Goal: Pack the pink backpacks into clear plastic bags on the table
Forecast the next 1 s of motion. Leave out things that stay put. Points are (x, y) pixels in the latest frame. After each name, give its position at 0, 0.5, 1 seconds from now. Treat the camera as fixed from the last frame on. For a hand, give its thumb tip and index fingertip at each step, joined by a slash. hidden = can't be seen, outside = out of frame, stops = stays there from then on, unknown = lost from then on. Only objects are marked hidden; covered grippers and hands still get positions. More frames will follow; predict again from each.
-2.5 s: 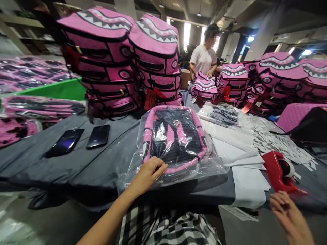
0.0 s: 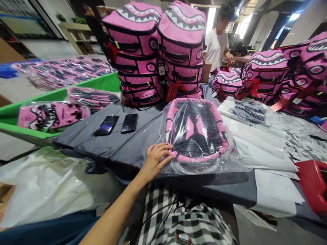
pink backpack in clear plastic bag: (195, 133) (195, 131) (190, 127)

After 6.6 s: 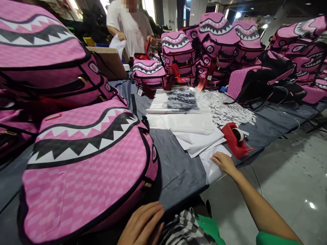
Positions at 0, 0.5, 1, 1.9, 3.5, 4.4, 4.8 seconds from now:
white tissue paper sheet: (216, 163) (210, 170) (156, 200) outside (121, 238) (119, 230) (121, 224)
left hand: (161, 219)/(167, 212) (193, 192)/(191, 163) (168, 208)/(174, 203) (74, 237)/(76, 238) (129, 230)/(138, 220) (114, 235)/(124, 217) (119, 235)/(126, 223)
right hand: (211, 156)/(214, 161) (206, 144)/(210, 149) (178, 186)/(180, 174) (137, 219)/(114, 229) (156, 206)/(162, 202) (150, 181)/(157, 181) (154, 170)/(162, 171)

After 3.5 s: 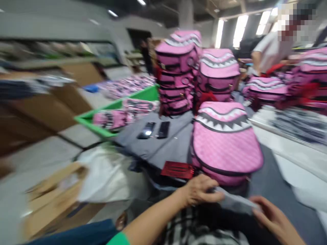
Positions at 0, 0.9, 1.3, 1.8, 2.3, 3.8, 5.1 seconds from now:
pink shark-mouth backpack: (225, 142) (225, 142) (225, 142) (225, 143) (225, 144) (252, 123) (222, 140)
white tissue paper sheet: (235, 202) (240, 197) (240, 193) (230, 195) (228, 195) (280, 126) (220, 178)
left hand: (218, 201)/(222, 202) (219, 194)/(226, 189) (223, 197)/(223, 195) (215, 192)/(221, 193) (217, 193)/(218, 191) (245, 150)/(251, 130) (207, 173)/(206, 178)
right hand: (255, 211)/(255, 214) (257, 184)/(254, 189) (263, 178)/(260, 185) (245, 195)/(239, 193) (244, 194)/(245, 200) (305, 129)/(309, 135) (244, 179)/(231, 176)

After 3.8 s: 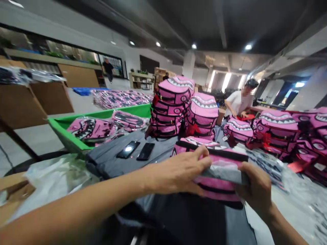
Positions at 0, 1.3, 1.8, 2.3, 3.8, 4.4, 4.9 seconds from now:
pink shark-mouth backpack: (212, 167) (195, 176) (195, 174) (196, 171) (192, 169) stops
white tissue paper sheet: (225, 173) (187, 220) hidden hidden (190, 224) (184, 224) (197, 224)
left hand: (204, 189)/(208, 173) (176, 213)/(173, 220) unknown
right hand: (237, 178)/(239, 182) (208, 223)/(198, 218) unknown

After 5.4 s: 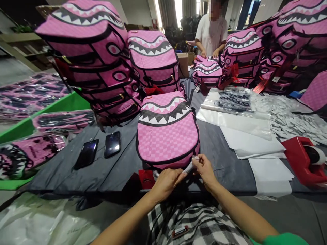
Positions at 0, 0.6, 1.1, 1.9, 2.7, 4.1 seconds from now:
pink shark-mouth backpack: (168, 131) (170, 131) (172, 130) (166, 129) hidden (175, 131)
white tissue paper sheet: (189, 167) (187, 173) (192, 168) (200, 160) hidden (204, 161)
left hand: (185, 174)/(181, 183) (181, 173)/(180, 176) (191, 168)/(193, 169) (196, 171)/(197, 168) unknown
right hand: (194, 158)/(196, 161) (184, 176)/(185, 170) (190, 169)/(187, 165) (289, 171)/(286, 170) outside (194, 172)/(196, 170)

